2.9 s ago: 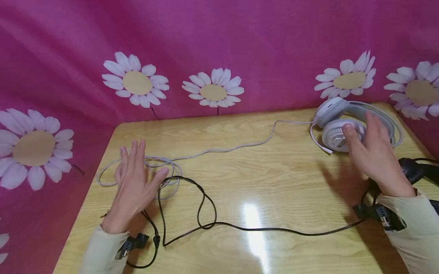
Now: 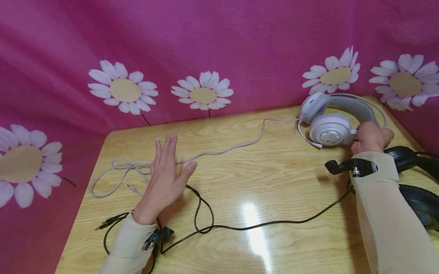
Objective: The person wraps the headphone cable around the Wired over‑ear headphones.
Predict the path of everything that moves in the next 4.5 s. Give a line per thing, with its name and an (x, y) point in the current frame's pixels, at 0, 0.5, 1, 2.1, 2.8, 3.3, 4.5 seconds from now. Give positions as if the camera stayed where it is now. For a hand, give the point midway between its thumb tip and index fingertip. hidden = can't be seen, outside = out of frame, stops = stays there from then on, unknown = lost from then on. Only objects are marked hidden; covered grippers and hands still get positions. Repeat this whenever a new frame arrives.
white over-ear headphones: (339, 119) (334, 121) (330, 122) (312, 122) (302, 128) (303, 130) (304, 121)

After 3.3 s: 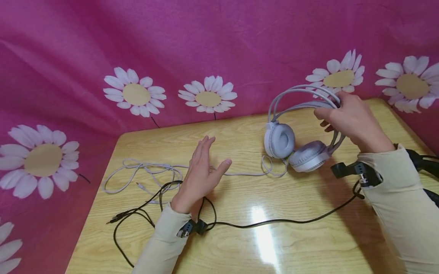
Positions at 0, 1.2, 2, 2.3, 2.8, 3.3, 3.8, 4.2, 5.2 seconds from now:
white over-ear headphones: (304, 131) (303, 123) (308, 96) (323, 90) (336, 88) (353, 84) (363, 82) (369, 79) (381, 73)
white headphone cable: (182, 167) (182, 167) (182, 167) (235, 139) (235, 141) (240, 139) (242, 140) (246, 142) (251, 143)
left hand: (225, 148) (243, 140) (240, 134) (245, 137) (242, 140) (242, 140) (242, 144) (246, 149) (254, 148)
right hand: (316, 111) (320, 109) (347, 110) (366, 111) (391, 112) (433, 109) outside outside outside

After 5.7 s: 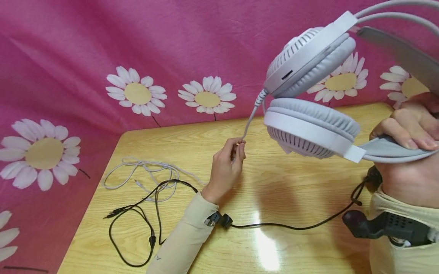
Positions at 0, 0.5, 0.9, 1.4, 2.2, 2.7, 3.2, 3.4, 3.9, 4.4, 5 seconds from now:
white over-ear headphones: (350, 90) (323, 101) (306, 106) (312, 100) (322, 89) (327, 88) (328, 88) (325, 89) (315, 92) (309, 95) (298, 103)
white headphone cable: (242, 140) (230, 139) (223, 138) (227, 170) (236, 168) (237, 165) (234, 162) (231, 160) (194, 154) (289, 135) (261, 125)
left hand: (246, 143) (242, 144) (249, 156) (279, 147) (305, 150) (313, 155) (306, 159) (303, 157) (297, 146) (283, 136) (267, 126)
right hand: (437, 119) (392, 110) (374, 119) (382, 119) (378, 120) (369, 122) (366, 116) (363, 116) (349, 113) (343, 118) (334, 122)

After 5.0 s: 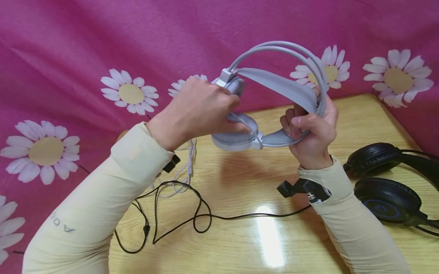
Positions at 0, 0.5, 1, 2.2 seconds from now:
white over-ear headphones: (268, 97) (262, 102) (259, 106) (251, 117)
white headphone cable: (237, 119) (223, 109) (210, 106) (184, 72)
left hand: (242, 120) (225, 118) (208, 112) (173, 75)
right hand: (299, 114) (296, 117) (292, 118) (290, 122)

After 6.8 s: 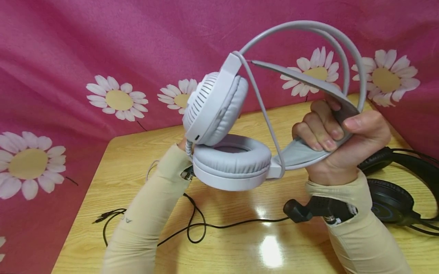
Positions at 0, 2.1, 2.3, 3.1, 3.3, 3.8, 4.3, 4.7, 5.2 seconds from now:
white over-ear headphones: (266, 110) (262, 106) (264, 105) (266, 100) (267, 100) (272, 95) (277, 93) (286, 88) (301, 83)
white headphone cable: hidden hidden hidden hidden (262, 106) (266, 108) (269, 119) (273, 136) (270, 142)
right hand: (342, 119) (325, 123) (321, 119) (323, 122) (323, 123) (325, 121) (326, 120) (331, 118) (341, 114)

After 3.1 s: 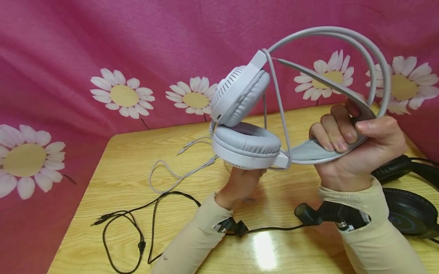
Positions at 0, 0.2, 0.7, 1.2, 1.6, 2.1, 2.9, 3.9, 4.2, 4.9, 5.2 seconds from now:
white over-ear headphones: (292, 100) (292, 100) (298, 95) (303, 93) (313, 88) (329, 83) (342, 77) (351, 74) (350, 75) (335, 80) (318, 86)
white headphone cable: hidden (281, 108) (284, 110) (287, 121) (292, 139) (288, 146) (288, 151) (279, 155) (272, 166) (228, 120) (216, 118)
right hand: (357, 126) (357, 127) (357, 125) (358, 123) (364, 122) (374, 118) (380, 109) (375, 110) (382, 98) (361, 97) (341, 103)

